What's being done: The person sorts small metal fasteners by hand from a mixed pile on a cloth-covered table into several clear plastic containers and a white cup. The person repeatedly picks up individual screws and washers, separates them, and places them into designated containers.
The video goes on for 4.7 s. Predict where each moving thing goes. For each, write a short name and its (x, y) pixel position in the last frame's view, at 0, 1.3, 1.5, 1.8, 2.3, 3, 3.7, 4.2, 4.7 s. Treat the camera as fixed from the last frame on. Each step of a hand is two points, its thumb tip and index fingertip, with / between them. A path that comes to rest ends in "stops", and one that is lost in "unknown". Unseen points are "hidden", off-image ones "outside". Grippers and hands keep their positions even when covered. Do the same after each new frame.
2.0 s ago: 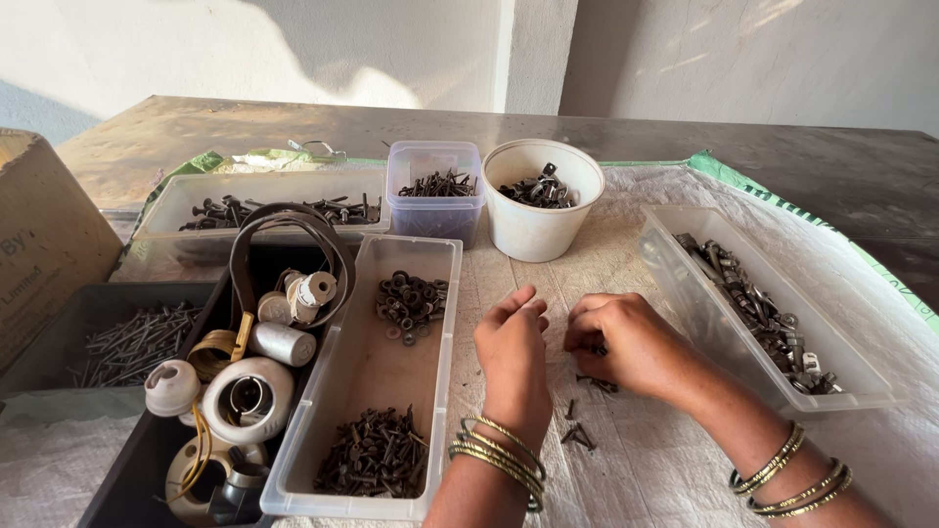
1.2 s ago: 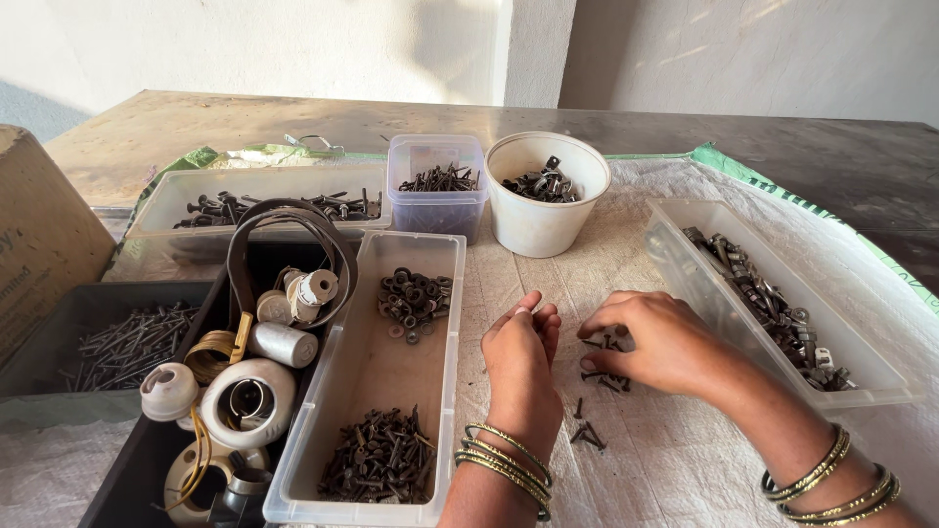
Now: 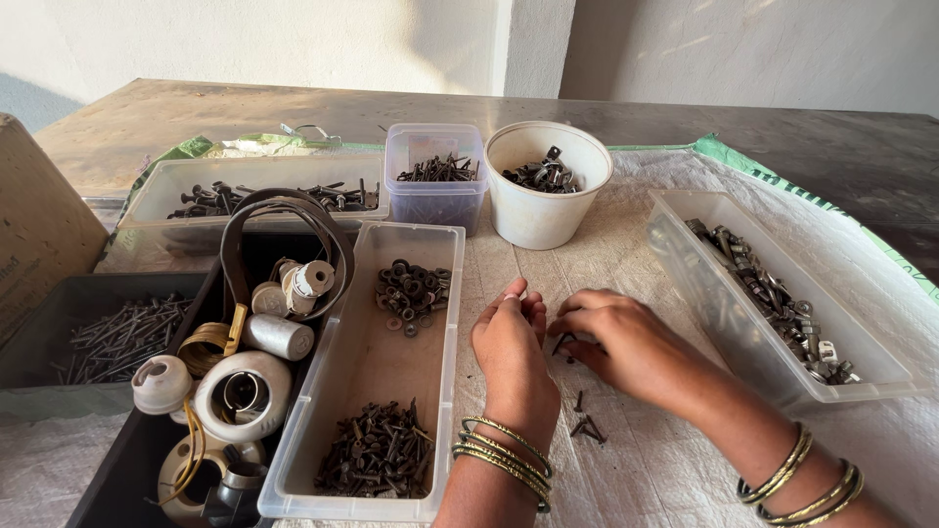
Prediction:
handful of small dark screws: (566, 346) (605, 367) (605, 367) (539, 320) (541, 319) (537, 318) (533, 315) (533, 316) (546, 322)
left hand: (512, 297)/(525, 280) (521, 292)/(533, 279) (529, 300)/(548, 291) (525, 301)/(540, 286) (525, 296)/(541, 284) (523, 301)/(535, 287) (517, 299)/(532, 285) (515, 300)/(530, 282) (528, 300)/(548, 291)
right hand: (571, 352)/(553, 336) (579, 311)/(567, 299) (588, 304)/(575, 285) (608, 389)/(601, 357) (600, 320)/(601, 311) (585, 314)/(578, 304) (580, 304)/(568, 294) (589, 375)/(575, 365) (598, 319)/(591, 312)

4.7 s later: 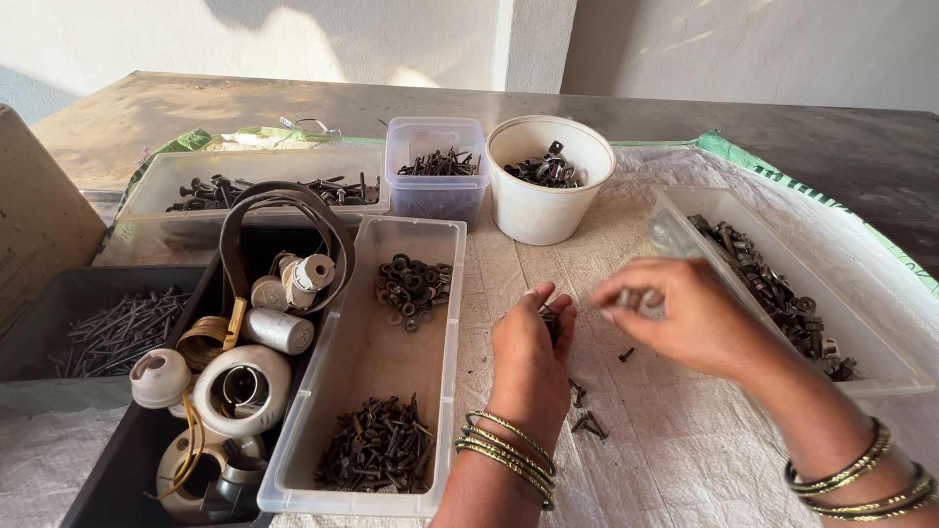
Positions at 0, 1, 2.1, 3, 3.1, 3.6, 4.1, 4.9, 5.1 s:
handful of small dark screws: (550, 320) (526, 310) hidden hidden hidden hidden hidden hidden hidden
small bunch of dark screws: (590, 425) (590, 425) (590, 425) (590, 425) (590, 425) (590, 425) (618, 340) (548, 333) hidden
left hand: (531, 297)/(552, 288) (507, 293)/(522, 276) (586, 308)/(596, 306) (503, 328)/(516, 343) (580, 302)/(570, 289) (518, 312)/(534, 295) (538, 309)/(550, 299) (528, 312)/(543, 299) (540, 324)/(555, 303)
right hand: (603, 317)/(595, 309) (591, 381)/(574, 375) (594, 322)/(588, 314) (579, 353)/(569, 345) (586, 338)/(581, 338) (589, 434)/(577, 401) (595, 361)/(591, 346) (576, 329)/(563, 316) (583, 319)/(568, 301)

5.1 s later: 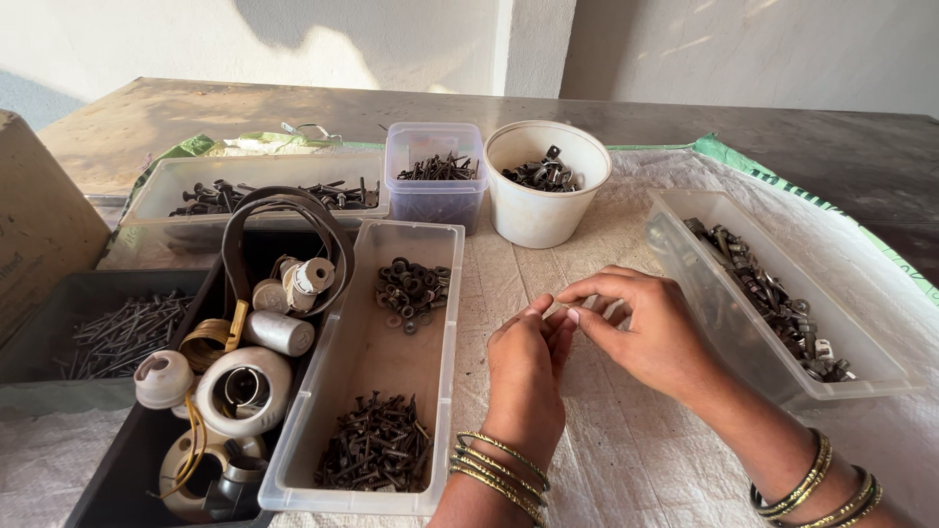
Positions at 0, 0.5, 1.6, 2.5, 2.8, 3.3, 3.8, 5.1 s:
long clear tray of bolts and metal fittings: (772, 298) (772, 298) (772, 298) (772, 298) (772, 298) (772, 298) (772, 298) (666, 370)
black tray of lamp holders and a strap: (219, 380) (219, 380) (219, 380) (269, 375) (267, 376) (200, 388) stops
left hand: (534, 319)/(550, 299) (540, 323)/(540, 302) (230, 254)/(224, 199) (235, 259)/(223, 263) (239, 250)/(236, 258) (260, 219)/(238, 119) (652, 258)/(629, 233) (609, 337)/(587, 351)
right hand: (576, 314)/(561, 297) (562, 330)/(549, 310) (378, 293)/(443, 257) (398, 295)/(426, 238) (400, 297)/(431, 240) (449, 280)/(477, 224) (649, 240)/(635, 195) (671, 297)/(679, 279)

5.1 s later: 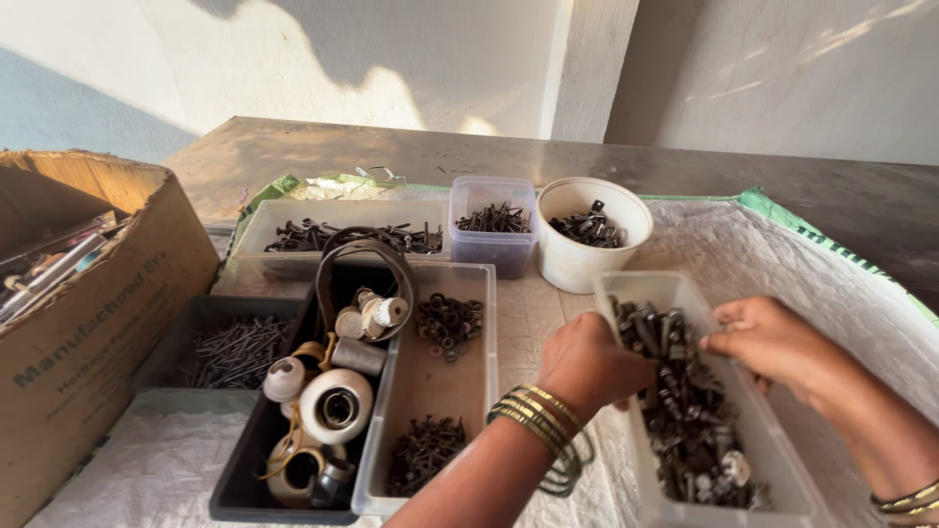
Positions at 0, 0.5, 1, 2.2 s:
long clear tray of bolts and metal fittings: (690, 403) (553, 396) (541, 382) (532, 380)
left hand: (639, 370)/(620, 379) (508, 371)/(496, 363) (476, 338)/(480, 343) (486, 387)/(484, 384)
right hand: (702, 339)/(713, 324) (585, 341)/(584, 333) (575, 323)/(583, 310) (566, 318)/(590, 291)

